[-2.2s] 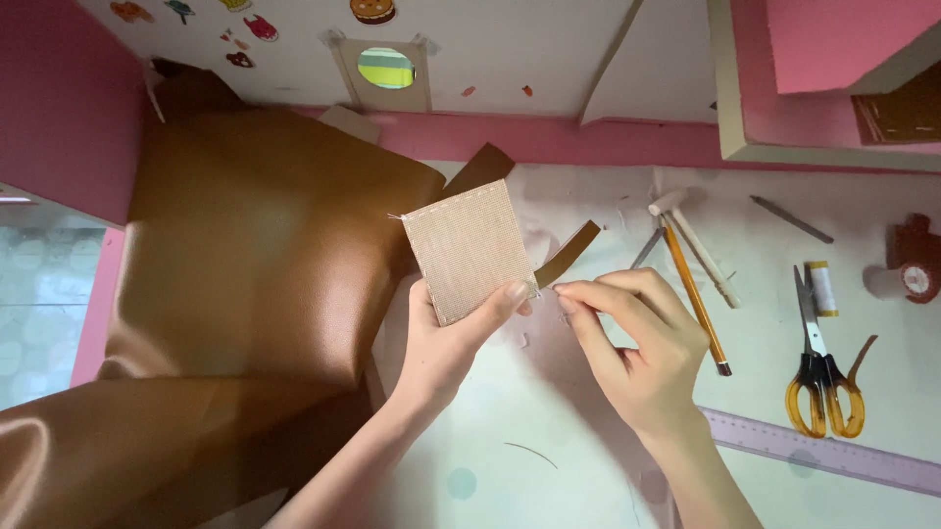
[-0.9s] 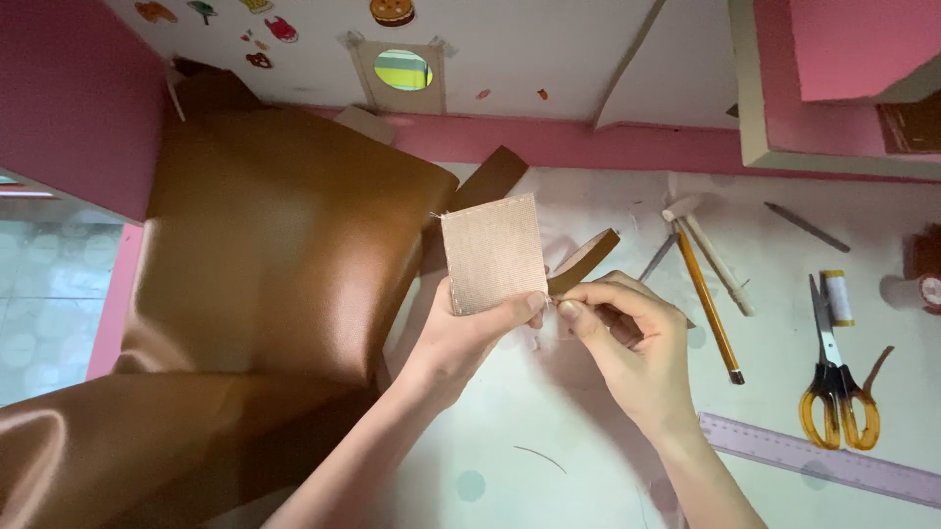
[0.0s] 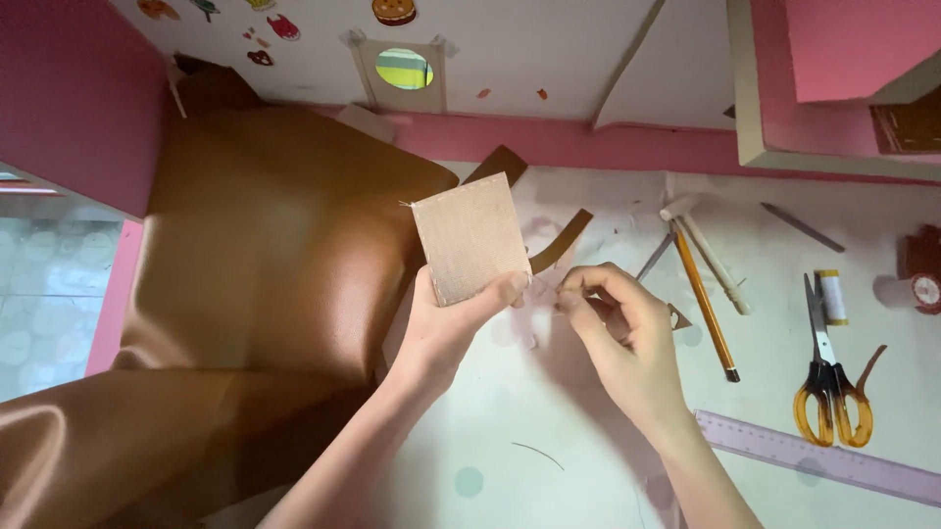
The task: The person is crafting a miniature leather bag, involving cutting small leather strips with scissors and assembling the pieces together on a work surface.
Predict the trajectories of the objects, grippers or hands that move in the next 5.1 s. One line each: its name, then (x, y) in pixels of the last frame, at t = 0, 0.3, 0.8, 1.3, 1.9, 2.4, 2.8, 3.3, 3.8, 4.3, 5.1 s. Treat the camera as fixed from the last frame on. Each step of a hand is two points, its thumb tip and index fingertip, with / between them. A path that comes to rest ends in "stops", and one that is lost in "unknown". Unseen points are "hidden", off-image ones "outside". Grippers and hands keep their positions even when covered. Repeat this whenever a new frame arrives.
miniature beige leather bag with brown strap: (472, 240) (482, 246) (489, 251) (494, 255) (502, 262) (520, 271) (482, 244) (475, 233) (505, 255) (480, 244) (473, 235)
sewing needle with white thread: (551, 289) (545, 293) (549, 299) (549, 300) (552, 289) (631, 315) (579, 278) (528, 305) (583, 306) hidden hidden
left hand: (541, 277)/(492, 257) (549, 283)/(506, 260) (550, 292)/(525, 266) (556, 300)/(536, 290) (549, 302)/(531, 302) (544, 315)/(484, 322) (559, 284)/(509, 263) (536, 265)/(488, 255) (550, 297)/(516, 286) (521, 275)/(506, 287) (518, 268)/(519, 273)
right hand: (568, 293)/(560, 298) (562, 294)/(550, 307) (562, 296)/(549, 305) (552, 297)/(537, 304) (562, 287)/(565, 283) (659, 319)/(656, 324) (612, 287)/(606, 276) (549, 300)/(546, 307) (592, 308)/(580, 315) (893, 304)/(870, 315) (755, 249)/(752, 250)

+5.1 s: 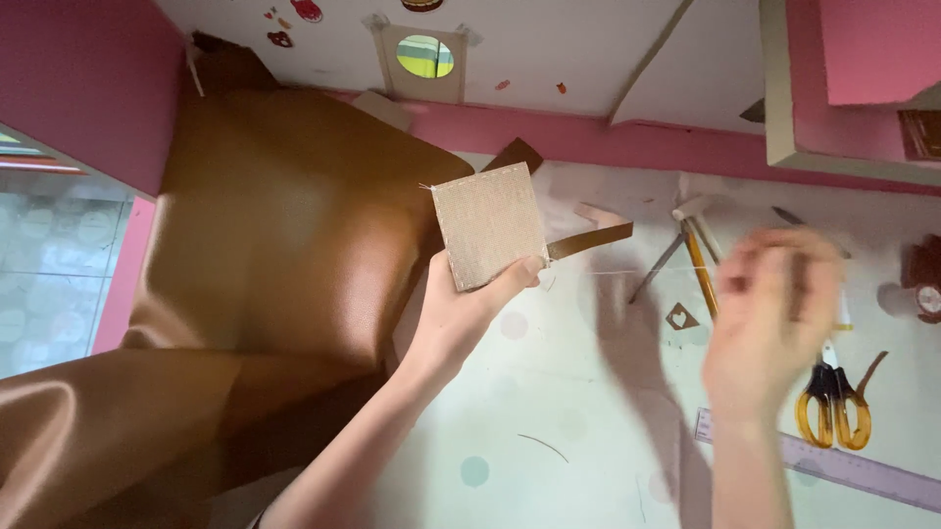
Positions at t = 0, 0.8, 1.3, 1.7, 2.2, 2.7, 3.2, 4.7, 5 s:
miniature beige leather bag with brown strap: (490, 226) (502, 237) (511, 240) (517, 245) (509, 242) (541, 266) (558, 276) (498, 226) (500, 228)
sewing needle with white thread: hidden (567, 280) (571, 286) (565, 282) (549, 269) hidden hidden (548, 291) (541, 301)
left hand: (535, 261)/(534, 266) (551, 280)/(539, 262) (578, 288)/(542, 275) (569, 290)/(552, 289) (554, 286)/(530, 290) (557, 304)/(521, 318) (564, 328)/(550, 307) (543, 261)/(501, 246) (553, 260)/(507, 244)
right hand: (771, 251)/(768, 252) (589, 288)/(581, 286) (585, 294)/(578, 288) (576, 296)/(569, 292) (626, 270)/(681, 274) (577, 286)/(577, 295) (703, 293)/(684, 290) (561, 292)/(556, 296) (546, 312)/(543, 298)

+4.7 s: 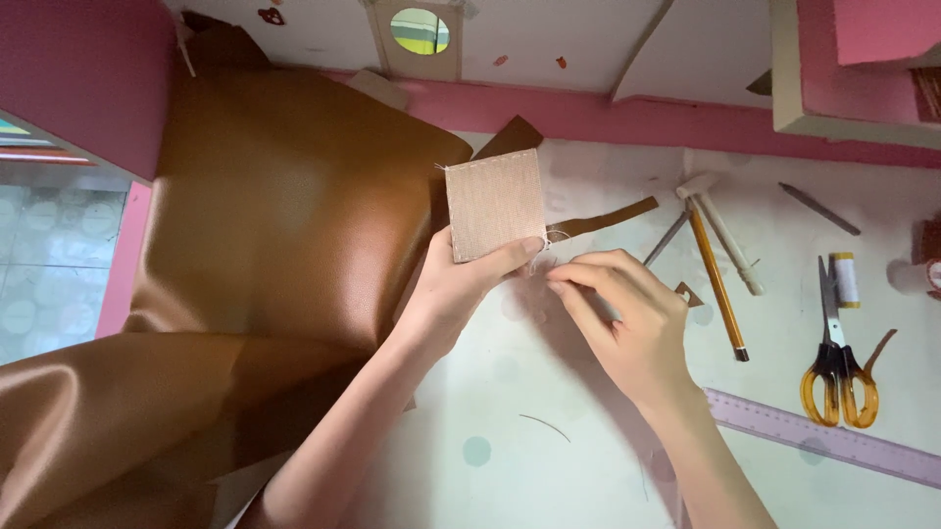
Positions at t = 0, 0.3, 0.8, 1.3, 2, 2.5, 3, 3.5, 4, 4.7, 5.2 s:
miniature beige leather bag with brown strap: (496, 206) (498, 208) (501, 210) (501, 212) (488, 197) (478, 195) (475, 190) (485, 193) (494, 201) (509, 219) (510, 220)
scissors with orange and black handles: (834, 350) (834, 350) (834, 350) (834, 350) (834, 350) (834, 350) (891, 372) (588, 368) (577, 374) (572, 362) (572, 360)
sewing needle with white thread: (547, 270) (539, 280) (656, 245) hidden hidden hidden hidden hidden hidden hidden hidden
left hand: (541, 241)/(499, 227) (552, 239)/(506, 224) (544, 249)/(532, 253) (543, 251)/(523, 255) (520, 239)/(519, 243) (526, 232)/(525, 233) (525, 230)/(518, 235) (533, 237)/(529, 232) (543, 246)/(544, 245) (559, 266)/(546, 265) (559, 268)/(553, 261)
right hand: (560, 272)/(555, 275) (544, 292)/(541, 278) (734, 255)/(725, 251) outside/(913, 281) (821, 319)/(818, 310) (844, 385)/(883, 381) (859, 402)/(847, 398) (607, 436)/(558, 398) (593, 443)/(570, 430) (565, 399)/(565, 407) (565, 395)/(567, 407)

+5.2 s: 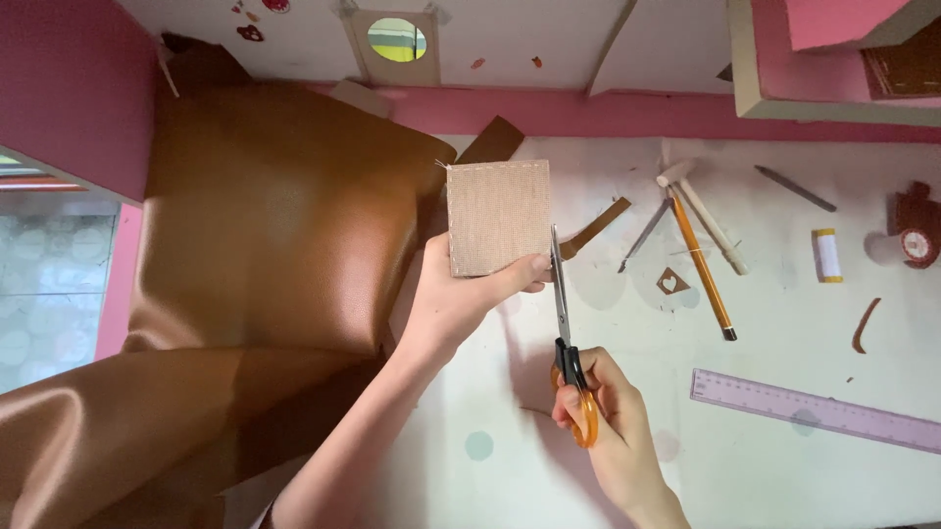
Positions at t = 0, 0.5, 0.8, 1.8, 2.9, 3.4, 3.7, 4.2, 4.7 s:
miniature beige leather bag with brown strap: (498, 217) (489, 208) (487, 209) (491, 208) (524, 238) (527, 240) (535, 240) (530, 240) (539, 247)
scissors with orange and black handles: (568, 350) (711, 333) (824, 302) stops
left hand: (548, 261)/(543, 254) (540, 250)/(534, 241) (540, 248)/(529, 239) (558, 244)/(528, 220) (524, 234)/(520, 247) (537, 248)/(506, 244) (548, 248)/(516, 245) (550, 242)/(515, 243) (540, 261)/(529, 292)
right hand: (564, 385)/(567, 397) (710, 363)/(709, 343) (838, 339)/(860, 326) (787, 160)/(757, 141) (598, 234)/(602, 222) (589, 251)/(589, 243) (600, 241)/(602, 235) (593, 254)/(595, 248) (613, 225)/(613, 220)

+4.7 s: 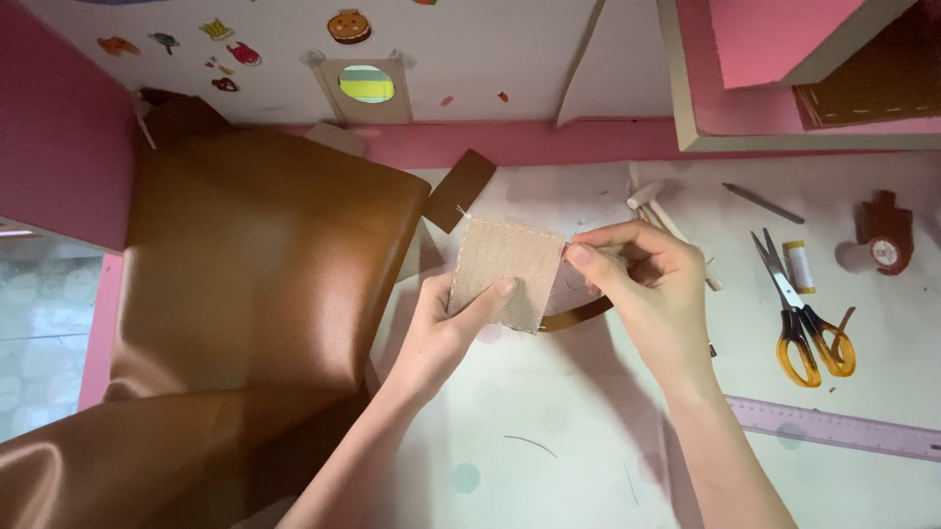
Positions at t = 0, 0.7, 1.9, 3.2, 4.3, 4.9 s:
miniature beige leather bag with brown strap: (507, 273) (522, 249) (467, 238) (504, 274) (493, 321) (490, 314)
left hand: (510, 287)/(501, 318) (519, 286)/(485, 263) (525, 276)/(519, 262) (511, 271)/(513, 264) (513, 303)/(515, 283) (508, 297)/(508, 280)
right hand: (576, 250)/(577, 245) (578, 256)/(576, 265) (538, 271)/(543, 264) (563, 247)/(555, 246) (529, 268)/(528, 276) (525, 279)/(523, 280)

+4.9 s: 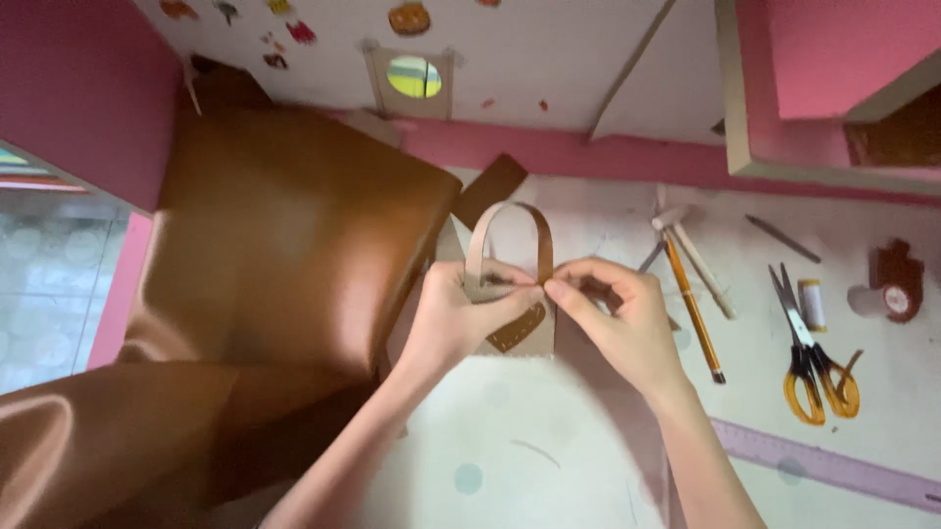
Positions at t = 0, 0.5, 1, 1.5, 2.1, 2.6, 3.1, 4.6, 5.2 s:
miniature beige leather bag with brown strap: (515, 317) (510, 319) (510, 317) (509, 313) (507, 309) (491, 302) (495, 322) stops
sewing needle with white thread: hidden hidden hidden hidden hidden (682, 291) hidden (504, 260) (540, 292)
left hand: (535, 303)/(536, 286) (530, 296)/(528, 283) (535, 286)/(534, 274) (551, 281)/(536, 283) (536, 294)/(536, 290) (518, 279)/(479, 312) (536, 315)/(509, 273) (479, 246)/(504, 239) (552, 307)/(536, 326)
right hand: (552, 287)/(550, 288) (552, 285)/(546, 286) (555, 279)/(545, 285) (556, 280)/(548, 285) (683, 288)/(671, 283) (713, 297)/(712, 293) unknown

